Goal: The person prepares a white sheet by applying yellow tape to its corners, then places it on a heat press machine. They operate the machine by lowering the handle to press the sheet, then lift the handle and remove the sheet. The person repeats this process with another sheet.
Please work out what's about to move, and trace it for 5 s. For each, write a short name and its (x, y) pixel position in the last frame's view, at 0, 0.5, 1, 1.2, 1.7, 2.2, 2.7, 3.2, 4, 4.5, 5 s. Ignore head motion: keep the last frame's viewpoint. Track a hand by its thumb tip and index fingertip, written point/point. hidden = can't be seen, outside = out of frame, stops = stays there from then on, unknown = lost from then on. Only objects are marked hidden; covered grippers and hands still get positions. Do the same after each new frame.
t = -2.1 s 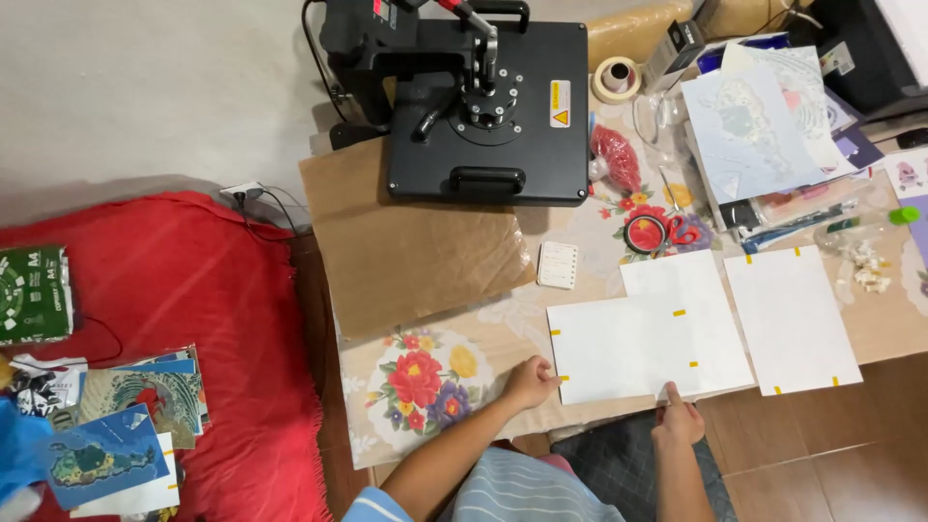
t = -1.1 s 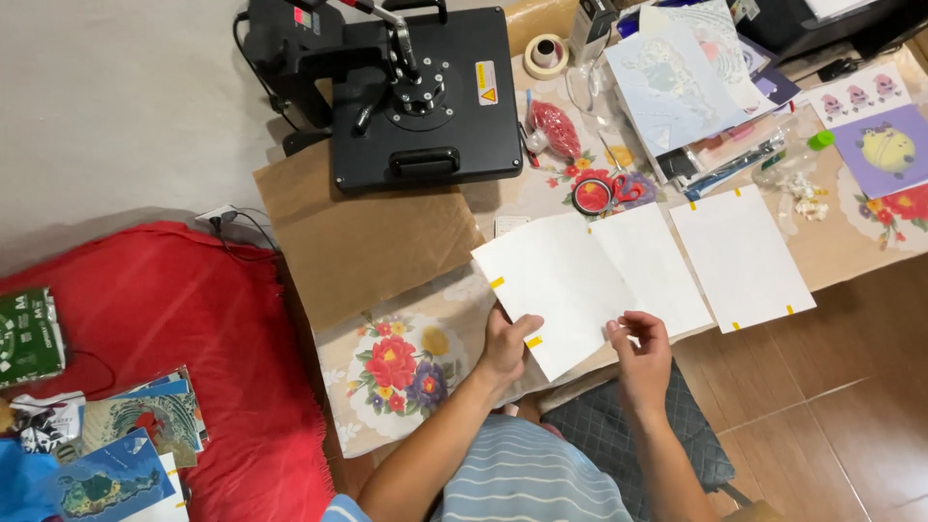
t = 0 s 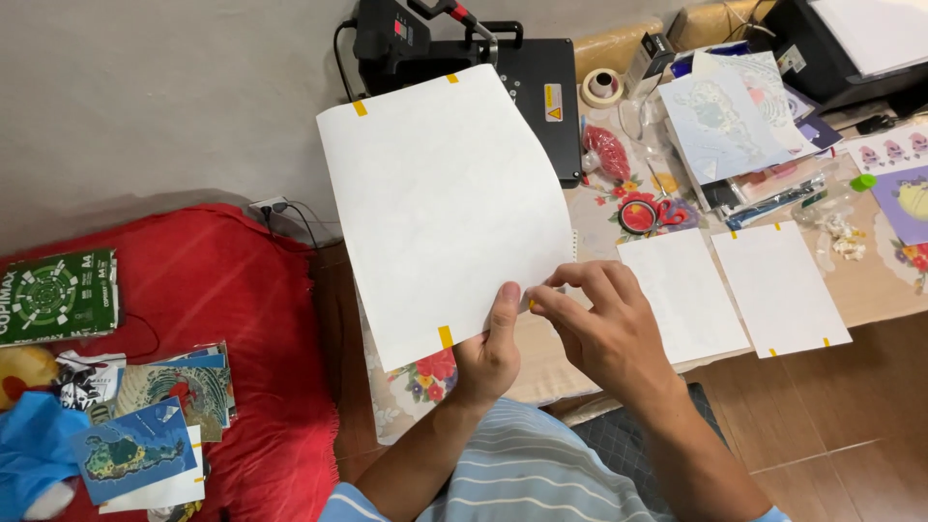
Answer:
white-backed poster panel: (442, 215) (451, 214) (443, 215) (435, 213) (453, 226) (457, 211) (462, 194) (433, 184) (480, 198) (567, 196) (629, 260)
yellow tape strip: (531, 303) (534, 302) (537, 307) (538, 308) (540, 310) (536, 297) (532, 285) (512, 256) (579, 265) (619, 271) hidden
yellow tape strip: (445, 336) (444, 341) (447, 353) (447, 355) (443, 355) (442, 353) (439, 310) (432, 282) (468, 263) (526, 261) (558, 284)
yellow tape strip: (360, 107) (367, 118) (336, 104) (323, 85) (360, 122) (364, 96) (383, 101) (355, 105) (421, 131) (517, 126) hidden
yellow tape strip: (452, 78) (455, 74) (437, 58) (433, 47) (453, 83) (466, 55) (470, 66) (433, 75) (491, 116) (590, 107) hidden
left hand: (511, 286)/(500, 258) (515, 291)/(501, 268) (519, 295)/(501, 271) (513, 294)/(498, 267) (525, 301)/(480, 273) (527, 301)/(469, 269) (515, 270)/(477, 241) (496, 241)/(451, 217) (526, 233)/(502, 218) (601, 236)/(571, 213) (638, 260)/(627, 260)
right hand: (542, 299)/(527, 292) (545, 299)/(532, 292) (552, 301)/(533, 296) (552, 304)/(534, 298) (555, 303)/(542, 306) (561, 304)/(543, 305) (542, 279)/(528, 275) (524, 245)/(516, 252) (548, 261)/(565, 267) (607, 278)/(625, 276) (651, 297)/(648, 305)

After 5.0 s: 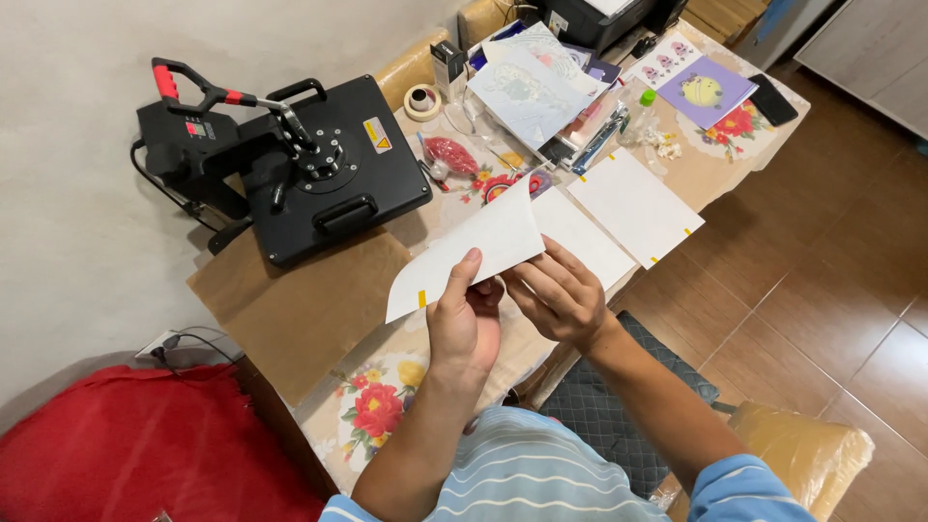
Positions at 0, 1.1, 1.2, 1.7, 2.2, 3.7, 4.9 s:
white-backed poster panel: (471, 249) (424, 222) (430, 216) (388, 236) (384, 237) (340, 219) (377, 241)
yellow tape strip: hidden (504, 283) (508, 276) hidden hidden (466, 320) hidden
yellow tape strip: (422, 299) (415, 321) (423, 313) (431, 308) (442, 303) (488, 226) (510, 249)
yellow tape strip: hidden (342, 177) (344, 172) (261, 224) (251, 213) (197, 132) (291, 144)
yellow tape strip: hidden hidden (403, 125) (316, 177) (310, 175) (173, 247) (233, 211)
left hand: (478, 247)/(472, 249) (439, 286)/(397, 260) (387, 306)/(370, 277) (399, 311)/(388, 293) (414, 309)/(395, 294) (422, 323)/(400, 287) (440, 309)/(451, 317)
right hand: (503, 272)/(505, 280) (515, 242)/(522, 210) (520, 234)/(526, 200) (437, 303)/(436, 304) (440, 294)/(443, 306) (480, 238)/(489, 214) (465, 313)/(469, 320)

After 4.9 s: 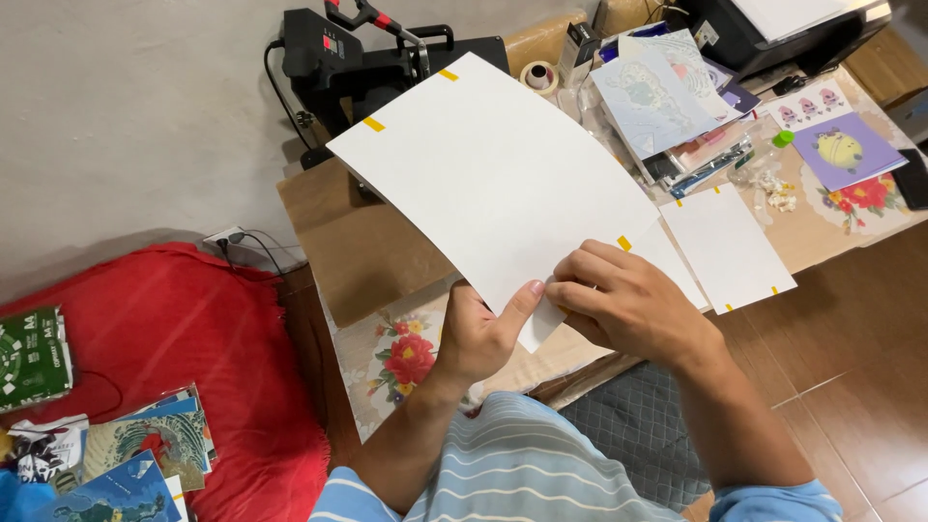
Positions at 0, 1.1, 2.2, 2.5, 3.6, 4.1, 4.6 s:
white-backed poster panel: (493, 196) (481, 171) (451, 172) (469, 184) (451, 207) (417, 210) (420, 225)
yellow tape strip: hidden hidden (546, 296) (539, 302) (616, 249) hidden hidden
yellow tape strip: (624, 244) (602, 248) (588, 210) (591, 195) (529, 297) (512, 291) (518, 301)
yellow tape strip: (448, 75) (450, 24) (388, 64) (402, 91) (456, 82) (404, 77) (416, 108)
yellow tape strip: (374, 125) (360, 70) (315, 126) (340, 154) (370, 122) (312, 118) (328, 135)
left hand: (538, 279)/(541, 291) (522, 280)/(520, 292) (503, 264)/(502, 252) (491, 257)/(489, 233) (496, 287)/(506, 285) (506, 283)/(482, 249) (488, 278)/(501, 256)
right hand: (551, 293)/(554, 300) (541, 299)/(547, 309) (545, 304)/(557, 302) (542, 299)/(552, 309) (563, 262)/(614, 240) (578, 284)/(592, 291) (523, 291)/(512, 288)

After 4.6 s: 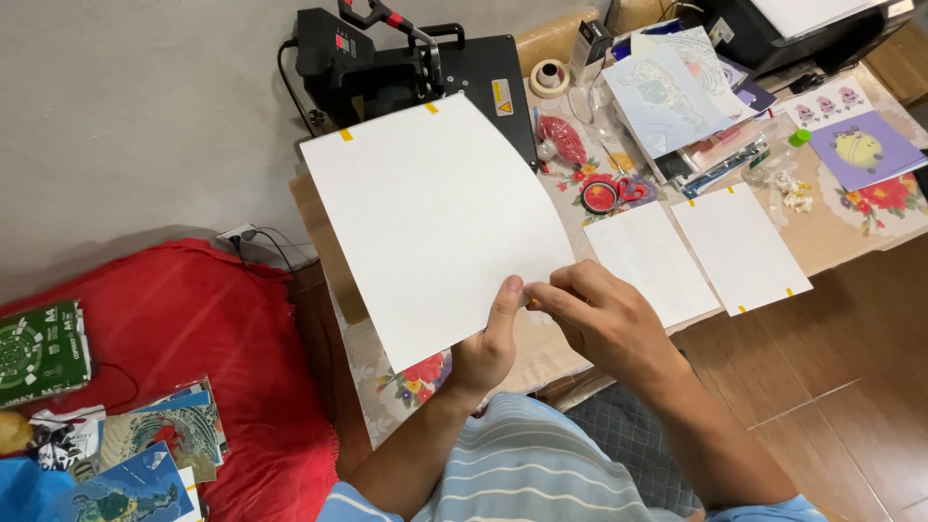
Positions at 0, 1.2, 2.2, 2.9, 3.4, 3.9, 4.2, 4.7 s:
white-backed poster panel: (435, 225) (411, 253) (515, 176) (589, 163) (590, 173) (573, 129) (602, 125) (585, 84)
yellow tape strip: (532, 302) hidden (617, 200) (686, 194) (729, 191) hidden hidden hidden
yellow tape strip: (432, 107) (391, 153) (472, 83) (592, 66) (702, 137) (685, 162) (675, 179) (656, 209)
yellow tape strip: (345, 135) (316, 183) (425, 139) (522, 93) (644, 85) (683, 122) (708, 116) (720, 123)
left hand: (502, 277)/(515, 256) (480, 292)/(504, 284) (590, 186)/(557, 170) (634, 210)/(608, 174) (540, 232)/(551, 188) (428, 203)/(535, 114) (608, 188)/(595, 154) (628, 169)/(628, 149)
right hand: (537, 291)/(526, 288) (520, 301)/(506, 305) (623, 198)/(622, 198) (721, 198)/(697, 192) (779, 151)/(724, 164) (663, 180)/(649, 178) (635, 190)/(627, 181) (658, 210)/(657, 197)

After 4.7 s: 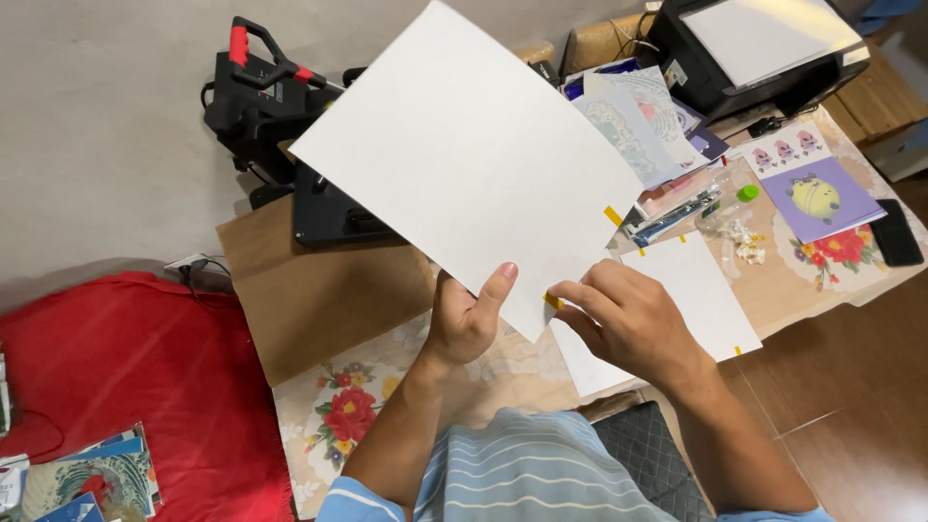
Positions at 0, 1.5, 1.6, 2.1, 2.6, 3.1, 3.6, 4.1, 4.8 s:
white-backed poster panel: (471, 167) (451, 145) (459, 148) (487, 148) (509, 167) (486, 157) (495, 177) (505, 150) (504, 195)
transfer paper with pale blue print: hidden (364, 213) (350, 197) (385, 188) (379, 158) (357, 160) (371, 186) hidden hidden
yellow tape strip: (552, 300) (548, 295) (547, 301) (552, 308) (556, 315) (544, 307) (553, 308) (530, 324) (459, 321)
yellow tape strip: (613, 216) (602, 211) (606, 218) (613, 236) (628, 241) (617, 226) (622, 223) (628, 253) (571, 289)
left hand: (513, 266)/(518, 239) (523, 270)/(524, 250) (524, 274)/(522, 252) (526, 270)/(525, 274) (521, 245)/(515, 252) (522, 246)/(511, 239) (511, 245)/(496, 222) (512, 254)/(505, 242) (542, 275)/(507, 219)
right hand: (557, 300)/(552, 289) (554, 306)/(551, 306) (564, 307)/(558, 301) (550, 295)/(557, 301) (569, 313)/(574, 323) (563, 304)/(561, 290) (564, 308)/(558, 316) (626, 277)/(632, 288) (594, 260)/(625, 225)

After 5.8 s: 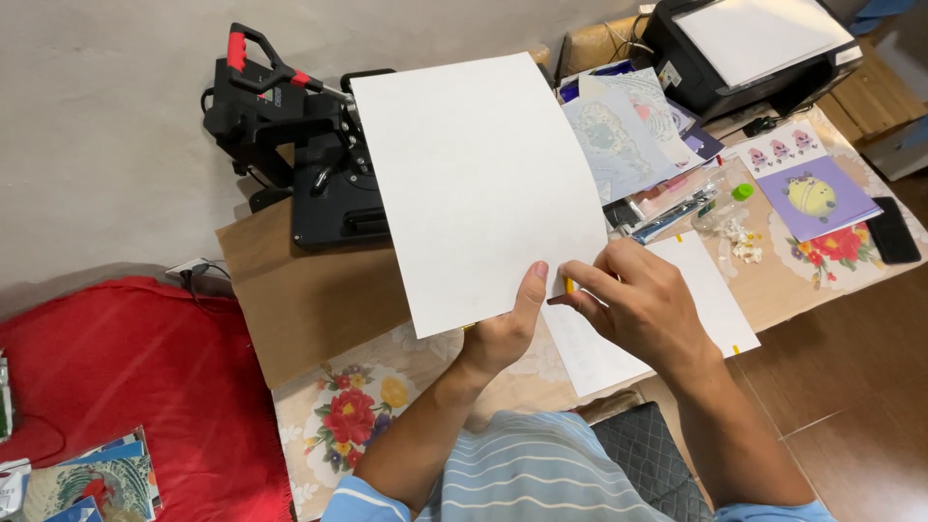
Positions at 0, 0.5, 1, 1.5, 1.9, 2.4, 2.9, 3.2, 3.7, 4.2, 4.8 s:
white-backed poster panel: (483, 188) (481, 193) (475, 194) (500, 182) (474, 215) (480, 211) (564, 159) (570, 168) (834, 165) outside (726, 193)
transfer paper with pale blue print: hidden hidden hidden hidden hidden hidden hidden (453, 230) (554, 198) (678, 85) (640, 121)
yellow tape strip: (471, 324) (473, 323) (476, 326) (474, 318) (474, 311) (468, 305) hidden hidden hidden hidden hidden
left hand: (541, 272)/(505, 220) (544, 269)/(503, 218) (538, 270)/(503, 218) (547, 277)/(523, 224) (529, 260)/(490, 227) (529, 251)/(494, 224) (572, 261)/(548, 231) (572, 283)/(556, 244) (576, 234)/(570, 214) (648, 75)/(663, 51) (602, 97)/(591, 79)
right hand: (562, 286)/(562, 272) (564, 288)/(570, 276) (559, 290)/(570, 283) (560, 277)/(580, 284) (575, 282)/(577, 289) (585, 303)/(586, 301) (625, 221)/(640, 211) (634, 218)/(639, 217) outside outside (752, 267)/(756, 259)

